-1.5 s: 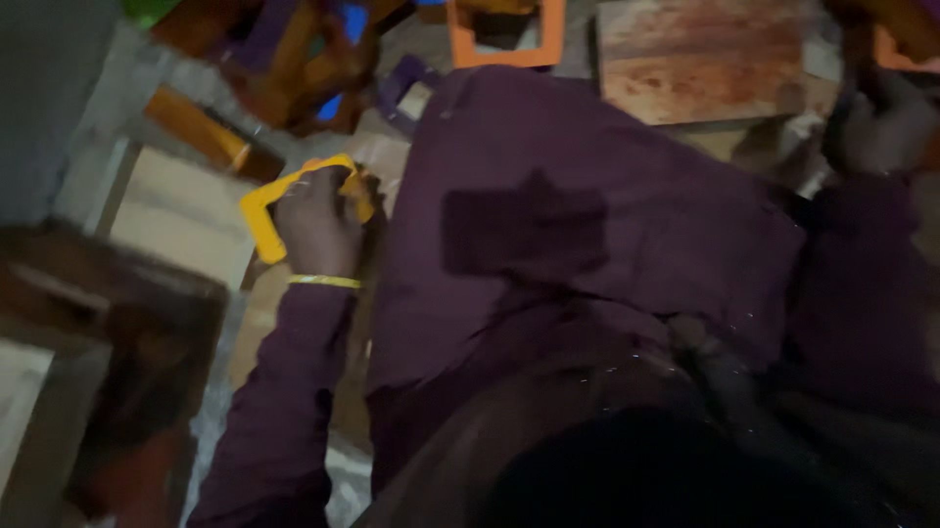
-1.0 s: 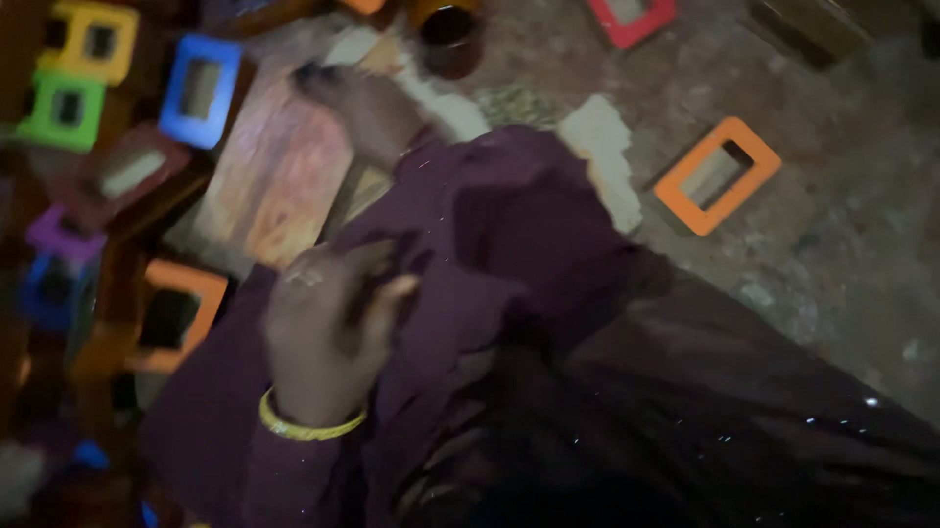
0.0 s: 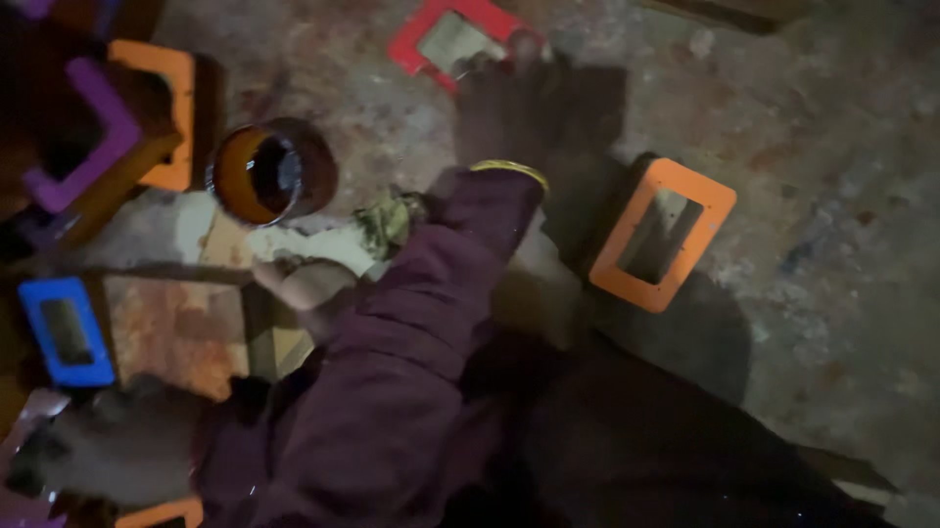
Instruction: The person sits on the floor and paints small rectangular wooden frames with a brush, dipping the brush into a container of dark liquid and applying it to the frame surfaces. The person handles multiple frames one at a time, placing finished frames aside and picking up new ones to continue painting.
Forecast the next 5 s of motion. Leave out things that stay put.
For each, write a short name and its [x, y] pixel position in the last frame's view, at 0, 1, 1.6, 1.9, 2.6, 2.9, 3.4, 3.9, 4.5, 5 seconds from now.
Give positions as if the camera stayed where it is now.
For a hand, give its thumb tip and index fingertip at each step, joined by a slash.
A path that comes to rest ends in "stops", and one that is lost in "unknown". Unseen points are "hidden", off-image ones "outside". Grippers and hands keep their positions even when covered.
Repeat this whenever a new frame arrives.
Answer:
wooden box with red frame: [461, 44] [157, 418] [117, 450] [140, 451] [151, 426] [172, 421] [169, 428] [78, 464] [107, 402] [103, 404]
dark paint applicator: [32, 458] [206, 268] [124, 425] [100, 446] [136, 458] [127, 413] [226, 325] [193, 354] [91, 388] [103, 372]
left hand: [543, 82]/[517, 38] [195, 443]/[143, 446] [176, 449]/[109, 446] [187, 446]/[129, 453] [202, 438]/[143, 438] [221, 433]/[166, 438] [229, 435]/[118, 461] [134, 400]/outside [179, 387]/[28, 422] [164, 388]/[30, 419]
right hand: [221, 335]/[179, 321] [201, 280]/[173, 254] [178, 423]/[117, 431] [178, 447]/[110, 445] [206, 470]/[131, 465] [186, 422]/[127, 424] [210, 327]/[190, 313] [200, 348]/[172, 345] [168, 389]/[91, 395] [182, 385]/[105, 388]

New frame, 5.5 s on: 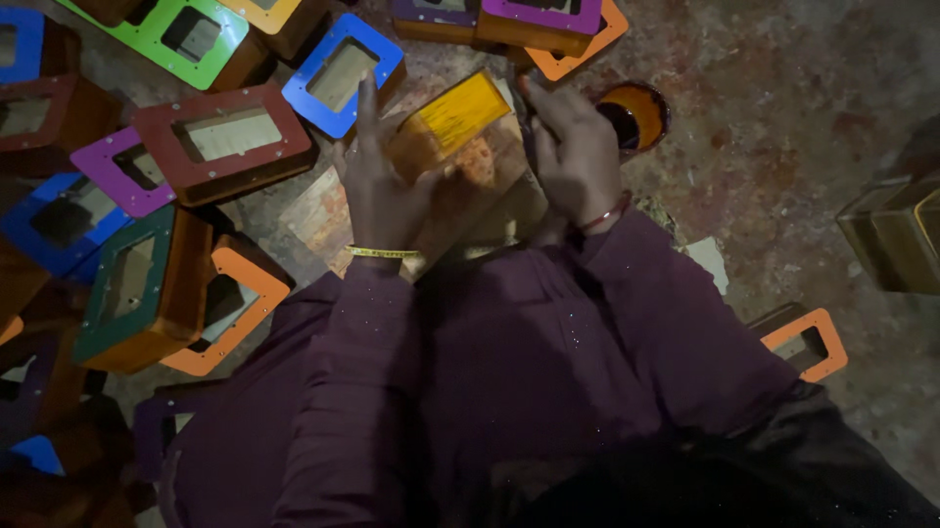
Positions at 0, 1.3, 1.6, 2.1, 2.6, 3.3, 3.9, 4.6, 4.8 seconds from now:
wooden box with red frame: [448, 125] [415, 137] [415, 162] [426, 212] [427, 214] [408, 205] [426, 171] [424, 219] [433, 209]
dark paint applicator: [524, 95] [493, 134] [424, 160] [430, 197] [419, 200] [472, 170] [506, 165] [455, 195] [491, 171]
left hand: [441, 169]/[363, 82] [410, 173]/[353, 103] [397, 207]/[357, 161] [410, 256]/[374, 219] [413, 251]/[378, 211] [390, 256]/[331, 196] [445, 201]/[376, 116] [434, 243]/[347, 177] [429, 241]/[342, 174]
right hand: [542, 124]/[527, 81] [505, 130]/[482, 100] [462, 190]/[430, 154] [464, 228]/[442, 184] [468, 221]/[437, 179] [499, 176]/[472, 150] [517, 208]/[500, 167] [466, 234]/[454, 187] [488, 201]/[477, 148]

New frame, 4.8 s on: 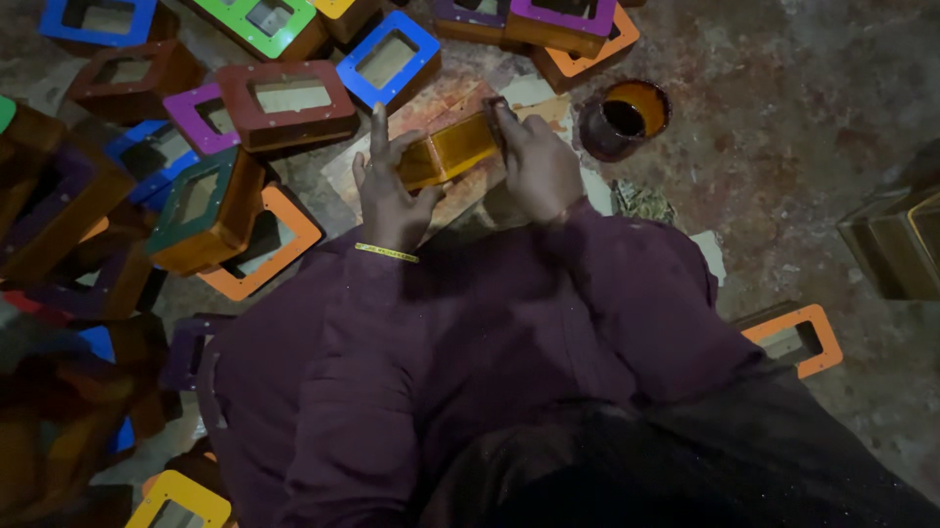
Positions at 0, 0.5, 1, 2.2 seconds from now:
wooden box with red frame: [446, 151] [429, 153] [408, 129] outside
dark paint applicator: [498, 120] [487, 164] [501, 142] [554, 131]
left hand: [441, 185]/[373, 106] [426, 191]/[356, 102] [414, 165]/[341, 99] [255, 502]/[159, 495]
right hand: [494, 147]/[487, 99] [497, 157]/[482, 131] [517, 154]/[500, 129] [562, 125]/[549, 107]

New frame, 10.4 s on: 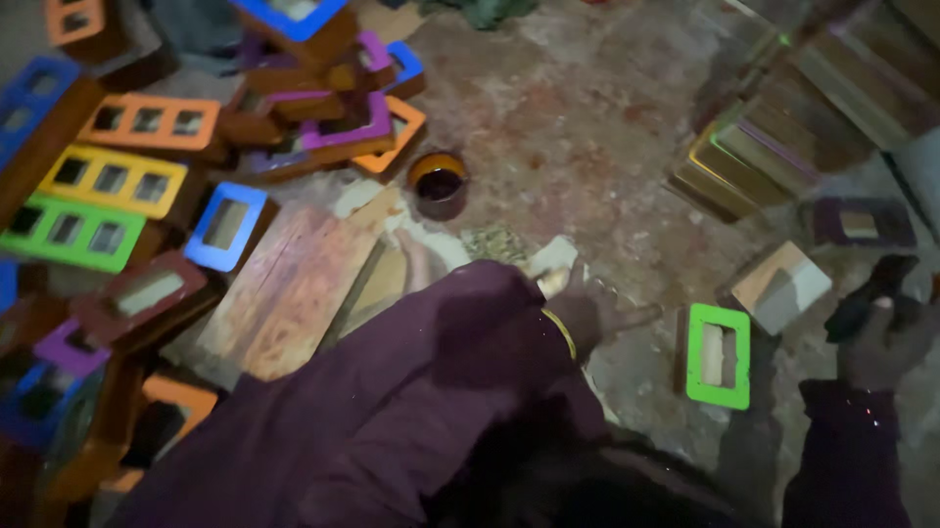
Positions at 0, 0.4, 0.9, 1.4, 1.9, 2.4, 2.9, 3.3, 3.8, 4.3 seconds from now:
wooden box with orange frame: [522, 300] [402, 222] [294, 263] [303, 259] [305, 263] [306, 259] [294, 265] [298, 263] [305, 258] [308, 259]
dark paint applicator: [871, 293] [736, 208] [344, 177] [444, 157] [455, 173] [451, 171] [473, 165] [483, 166] [477, 182] [478, 180]
left hand: [598, 344]/[656, 311] [425, 268]/[402, 212] [309, 291]/[232, 250] [315, 304]/[263, 260] [306, 317]/[268, 278] [304, 311]/[272, 275] [299, 319]/[259, 275] [302, 315]/[264, 272] [311, 304]/[274, 268] [314, 308]/[276, 266]
right hand: [883, 302]/[930, 283] [744, 217]/[785, 184] [347, 177]/[341, 143] [434, 158]/[436, 132] [445, 178]/[440, 158] [441, 178]/[440, 161] [465, 148]/[464, 135] [476, 153]/[470, 142] [469, 176]/[481, 156] [468, 180]/[488, 147]

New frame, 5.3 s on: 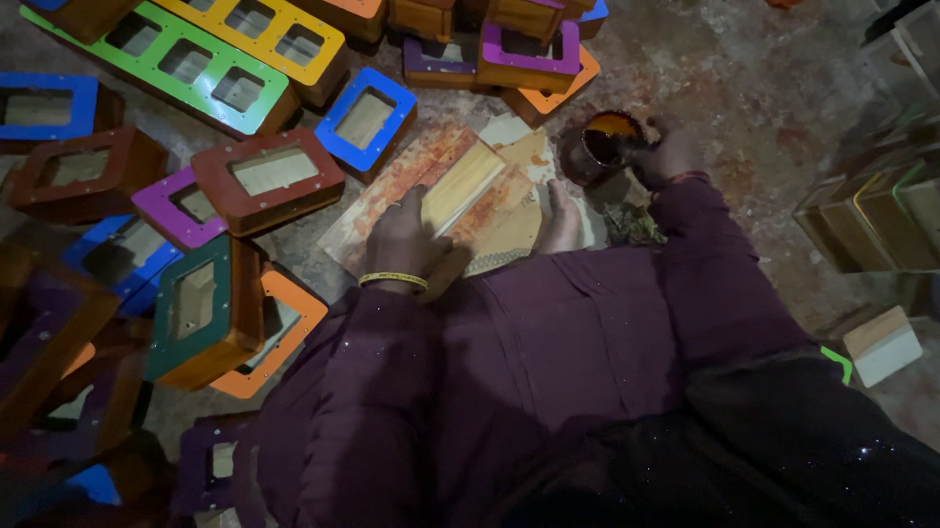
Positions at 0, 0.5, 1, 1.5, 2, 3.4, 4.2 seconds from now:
right hand: [625, 146]/[649, 123] [635, 140]/[637, 121] [639, 139]/[641, 120] [645, 129]/[638, 120] [622, 140]/[617, 115] [610, 151]/[620, 131] [615, 153]/[623, 136]

